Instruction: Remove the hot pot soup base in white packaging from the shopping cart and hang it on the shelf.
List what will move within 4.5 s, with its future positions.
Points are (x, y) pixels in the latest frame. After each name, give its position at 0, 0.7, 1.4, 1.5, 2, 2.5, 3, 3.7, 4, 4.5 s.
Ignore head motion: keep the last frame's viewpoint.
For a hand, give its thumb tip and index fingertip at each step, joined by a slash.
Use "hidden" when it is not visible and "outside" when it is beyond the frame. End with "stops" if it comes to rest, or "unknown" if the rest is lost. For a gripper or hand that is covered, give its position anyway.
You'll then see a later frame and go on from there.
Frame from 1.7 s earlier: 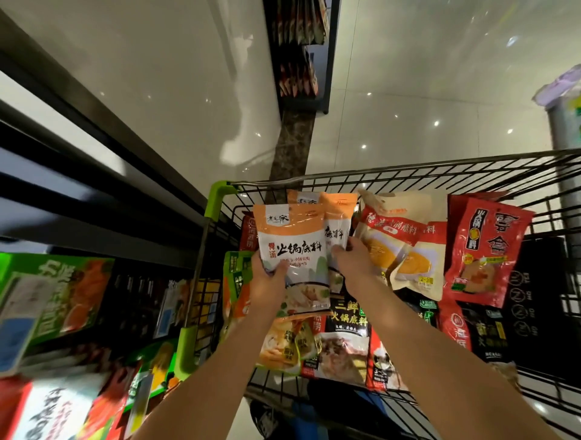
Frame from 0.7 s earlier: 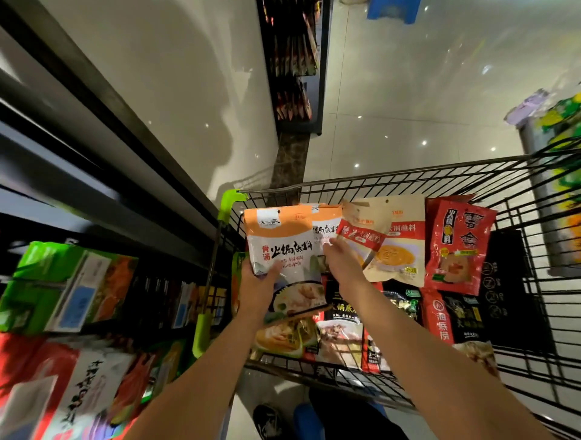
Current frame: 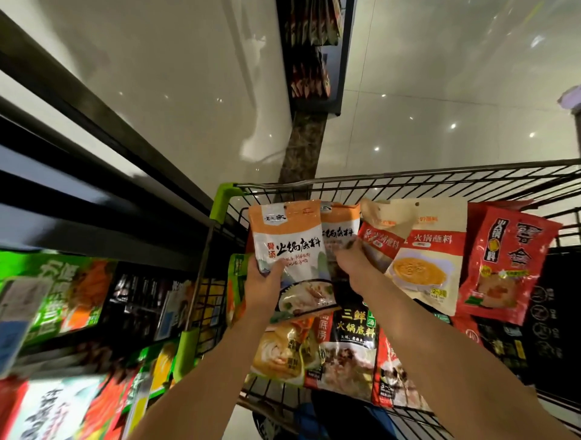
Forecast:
white and orange soup base pouches: (292, 259) (304, 256) (295, 276) (272, 290) (215, 300) outside outside outside outside outside
left hand: (281, 259)/(268, 250) (293, 259)/(277, 246) (235, 285)/(216, 273) (219, 291)/(212, 281) (149, 298)/(172, 285) outside outside unknown
right hand: (332, 250)/(349, 236) (337, 249)/(347, 243) (342, 274)/(339, 265) (305, 285)/(311, 273) (217, 307)/(228, 294) outside outside outside outside outside

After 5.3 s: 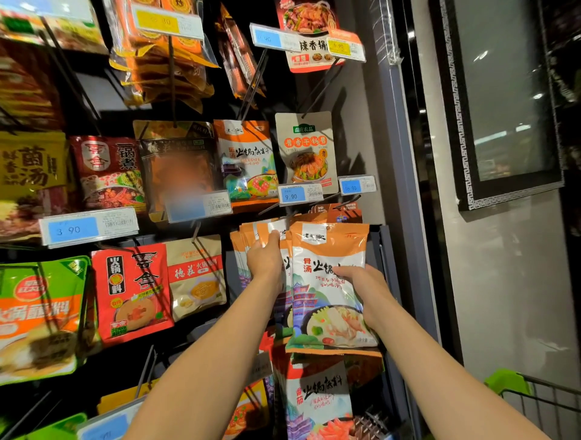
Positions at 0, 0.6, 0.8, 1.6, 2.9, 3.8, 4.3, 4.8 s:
white and orange soup base pouches: (329, 284) (334, 293) (335, 290) (323, 283) (327, 288) (313, 277) (308, 278) (306, 277)
left hand: (275, 224)/(275, 234) (286, 225)/(284, 233) (287, 224)/(286, 232) (283, 243)/(281, 251) (282, 229)/(287, 232) (270, 226)/(273, 229) (286, 232)/(273, 228) (279, 227)/(287, 234)
right hand: (332, 272)/(335, 267) (338, 281)/(340, 271) (339, 279)/(340, 270) (326, 272)/(331, 264) (335, 278)/(335, 263) (320, 263)/(321, 253) (315, 261)/(315, 252) (329, 269)/(332, 254)

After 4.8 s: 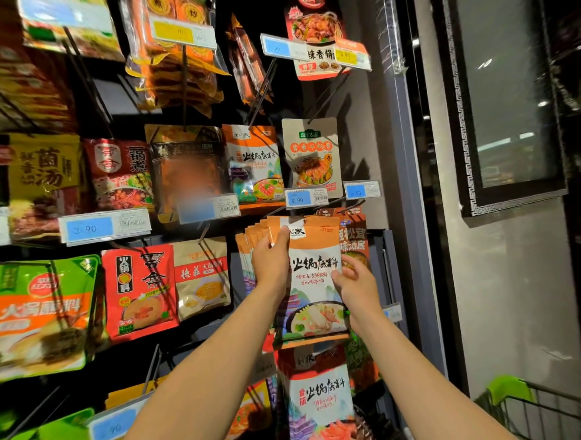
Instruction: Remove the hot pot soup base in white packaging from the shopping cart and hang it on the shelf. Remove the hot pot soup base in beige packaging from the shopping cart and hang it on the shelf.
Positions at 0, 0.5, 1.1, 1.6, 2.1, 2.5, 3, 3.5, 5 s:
white and orange soup base pouches: (310, 279) (309, 272) (304, 271) (298, 272) (291, 289) stops
left hand: (285, 229)/(293, 237) (283, 222)/(289, 233) (290, 251)/(280, 251) (290, 270)/(275, 269) (317, 308)/(305, 300) (445, 390)/(450, 385) outside outside outside
right hand: (334, 272)/(337, 257) (335, 263)/(337, 246) (326, 268)/(328, 254) (322, 273)/(328, 256) (360, 298)/(357, 297) (472, 394)/(457, 379) outside outside outside

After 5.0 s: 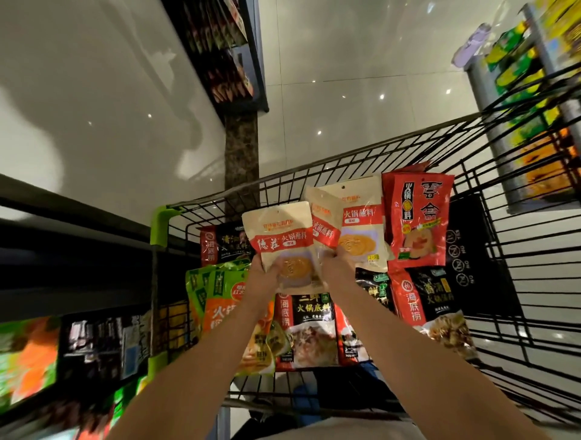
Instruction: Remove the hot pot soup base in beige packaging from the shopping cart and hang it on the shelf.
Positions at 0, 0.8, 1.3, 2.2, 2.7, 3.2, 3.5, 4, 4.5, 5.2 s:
beige pouches with red stripe: (284, 247) (309, 261) (322, 235) (284, 244) (242, 294) (174, 290) (133, 381) outside outside hidden
left hand: (283, 257)/(276, 253) (308, 274)/(283, 260) (324, 244)/(302, 232) (288, 252)/(258, 242) (176, 300)/(163, 295) (133, 320)/(133, 294) (73, 437)/(60, 409) outside unknown
right hand: (326, 252)/(325, 254) (339, 273)/(327, 284) (369, 239)/(378, 233) (365, 253)/(366, 226) (248, 308)/(258, 295) (166, 316)/(193, 281) (144, 410)/(147, 385) outside outside unknown

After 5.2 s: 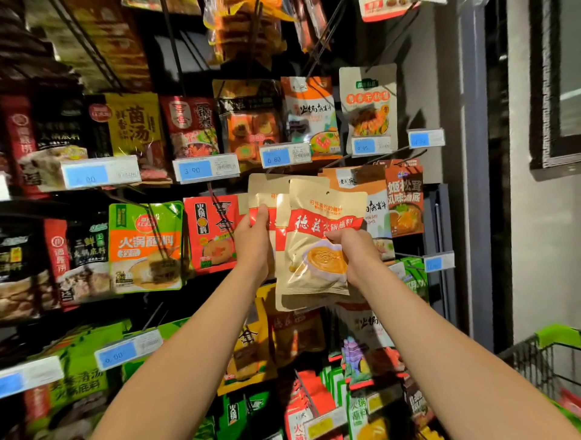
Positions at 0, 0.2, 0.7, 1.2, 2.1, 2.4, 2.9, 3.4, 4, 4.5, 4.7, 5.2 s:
beige pouches with red stripe: (318, 241) (320, 235) (318, 233) (320, 226) (317, 228) (312, 232) (299, 228) (312, 231) (318, 240) (313, 231) stops
left hand: (264, 207)/(272, 214) (268, 204)/(276, 210) (263, 197)/(271, 204) (268, 195)/(273, 200) (263, 187)/(265, 197) (256, 192)/(261, 206) (262, 213)/(268, 226) (268, 222)/(254, 220) (264, 208)/(272, 214) (261, 199)/(267, 205) (264, 199)/(268, 206) (266, 218)/(274, 226)
right hand: (326, 238)/(330, 236) (332, 234)/(331, 232) (329, 230)/(329, 227) (329, 225)/(329, 224) (326, 224)/(329, 220) (319, 226)/(323, 222) (302, 223)/(308, 220) (317, 231)/(322, 225) (326, 240)/(325, 230) (319, 230)/(320, 221) (320, 230)/(321, 222) (313, 227)/(317, 219)

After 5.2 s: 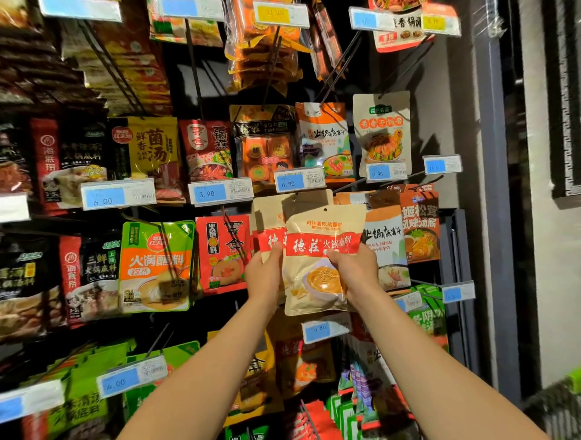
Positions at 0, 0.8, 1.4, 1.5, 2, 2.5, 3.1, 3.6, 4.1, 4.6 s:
beige pouches with red stripe: (321, 258) (307, 260) (301, 254) (304, 253) (302, 245) (300, 246) (285, 243) (284, 244) (281, 248) hidden
left hand: (278, 243)/(285, 250) (257, 248)/(253, 251) (276, 232)/(279, 236) (275, 228)/(282, 236) (276, 217)/(284, 225) (283, 235)/(277, 241) (280, 255)/(265, 260) (289, 263)/(283, 261) (447, 369)/(460, 370) outside
right hand: (325, 254)/(330, 245) (308, 257)/(313, 251) (317, 245)/(316, 244) (320, 242)/(318, 241) (325, 231)/(322, 231) (323, 245)/(324, 242) (305, 255)/(316, 248) (314, 262)/(317, 270) (521, 398)/(502, 385) outside

